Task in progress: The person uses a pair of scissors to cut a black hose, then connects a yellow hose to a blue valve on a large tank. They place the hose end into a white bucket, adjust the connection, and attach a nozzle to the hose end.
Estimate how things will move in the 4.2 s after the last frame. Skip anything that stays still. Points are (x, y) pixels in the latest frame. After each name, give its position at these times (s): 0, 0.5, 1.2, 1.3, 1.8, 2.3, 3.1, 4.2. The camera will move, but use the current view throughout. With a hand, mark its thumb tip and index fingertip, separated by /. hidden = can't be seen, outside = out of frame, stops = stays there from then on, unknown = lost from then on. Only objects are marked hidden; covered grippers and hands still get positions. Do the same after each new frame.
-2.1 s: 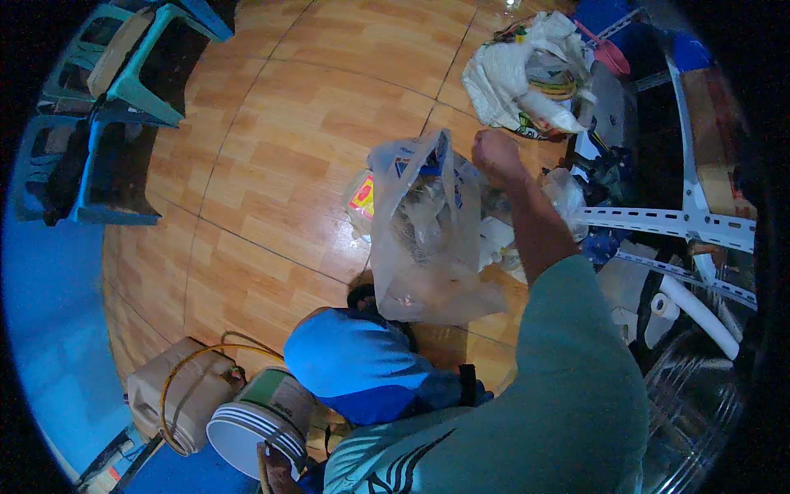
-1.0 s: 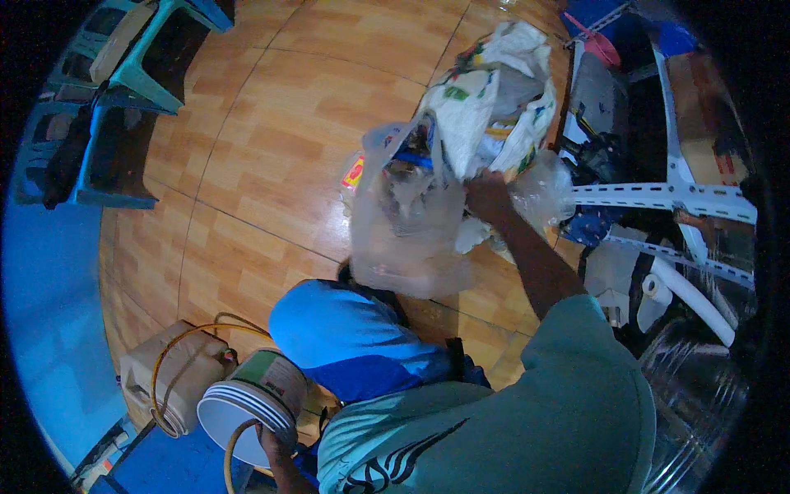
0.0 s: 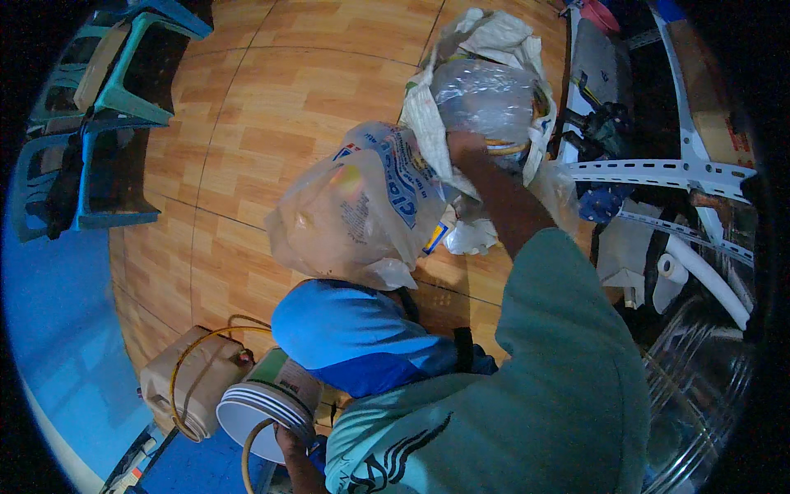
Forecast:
white woven sack: (479, 99) (490, 105) (492, 96) (492, 103) (500, 107) (500, 107) (506, 112) (471, 128)
yellow hose with black tip: (247, 454) (245, 453) (245, 451) (245, 453) (244, 449) (244, 449) (242, 462) (239, 477)
left hand: (277, 415)/(281, 407) (278, 414)/(280, 406) (279, 417)/(285, 410) (280, 416)/(285, 409) (279, 415)/(286, 406) (277, 417)/(287, 409) (281, 420)/(291, 410) (261, 417)/(275, 415)
right hand: (447, 149)/(448, 139) (539, 143)/(538, 136) (441, 95)/(446, 91) (424, 115)/(429, 110) (490, 112)/(487, 92) (472, 115)/(472, 109) (458, 100)/(462, 95) (516, 85)/(505, 52)

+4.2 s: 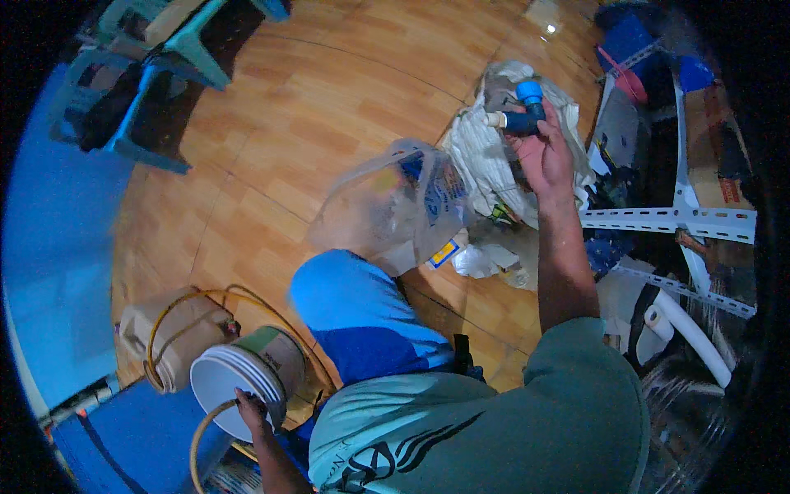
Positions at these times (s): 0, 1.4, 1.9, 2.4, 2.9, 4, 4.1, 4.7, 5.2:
blue elbow pipe fitting with white connector: (523, 116) (231, 375) (247, 364) (238, 363) (238, 372) (229, 378) (230, 376) (231, 384) (227, 388)
yellow hose with black tip: (196, 445) (355, 467) (364, 466) (364, 480) (365, 477) (370, 473) (373, 475) (368, 491) outside
left hand: (236, 390)/(250, 393) (236, 377)/(243, 367) (233, 373)/(252, 364) (224, 377)/(236, 362) (228, 385)/(237, 371) (214, 388)/(226, 375) (213, 386)/(226, 373) (217, 382)/(227, 378) (213, 385)/(224, 382)
right hand: (538, 122)/(534, 96) (240, 375)/(229, 369) (263, 372)/(253, 355) (256, 384)/(254, 370) (257, 375)/(258, 364) (252, 377)/(259, 372) (253, 376)/(261, 370) (243, 380)/(253, 383) (241, 379)/(253, 391)

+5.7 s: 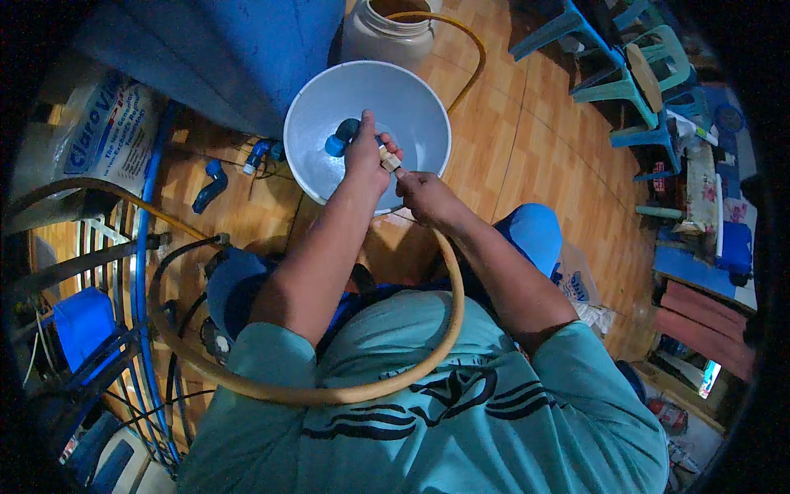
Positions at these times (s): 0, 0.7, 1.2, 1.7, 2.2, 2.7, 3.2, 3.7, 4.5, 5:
blue elbow pipe fitting with white connector: (353, 132) (361, 134) (367, 131) (369, 133) (372, 129) (376, 130) (366, 126) (379, 129) (379, 128) (392, 127)
yellow hose with black tip: (316, 396) (309, 397) (326, 398) (327, 402) (334, 409) (332, 407) (336, 386) (329, 409) (335, 390) (346, 394)
left hand: (369, 113)/(379, 133) (389, 125)/(388, 140) (393, 118)/(398, 136) (394, 119)/(403, 138) (392, 116)/(404, 138) (403, 122)/(409, 143) (395, 117)/(401, 141) (403, 118)/(410, 145) (410, 121)/(419, 146) (427, 129)/(437, 152)
right hand: (400, 170)/(398, 194) (403, 176)/(405, 203) (397, 173)/(413, 160) (410, 165)/(407, 183) (407, 167)/(408, 180) (391, 172)/(398, 175) (389, 178)/(402, 163) (388, 181)/(396, 183) (392, 181)/(401, 182) (396, 185)/(404, 183)

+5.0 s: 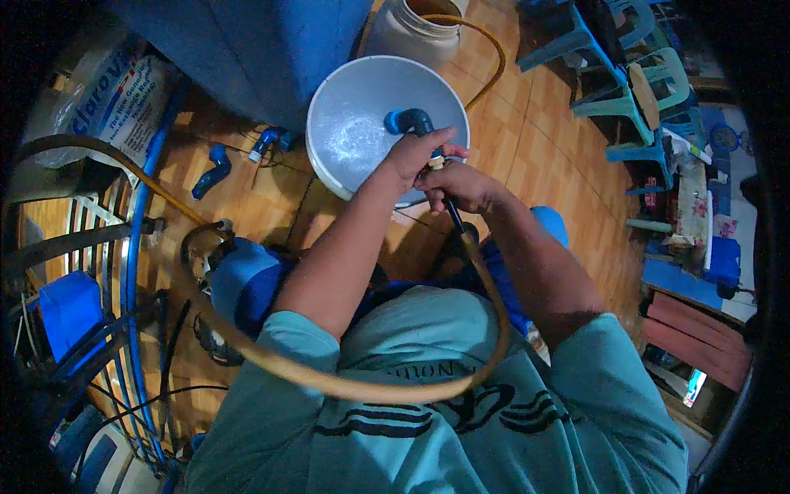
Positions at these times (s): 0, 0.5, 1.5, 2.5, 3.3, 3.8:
blue elbow pipe fitting with white connector: (415, 122) (405, 122) (413, 126) (396, 150) (393, 144) (392, 145)
yellow hose with black tip: (355, 390) (348, 373) (353, 404) (353, 400) (347, 373) (340, 399)
left hand: (449, 127)/(456, 150) (436, 116)/(437, 138) (439, 133)/(438, 150) (405, 130)/(402, 124) (387, 115)/(381, 133) (390, 114)/(384, 133)
right hand: (414, 179)/(421, 178) (424, 180)/(440, 169) (410, 187)/(416, 190) (419, 180)/(420, 178) (414, 178)/(421, 184) (430, 187)/(427, 205)

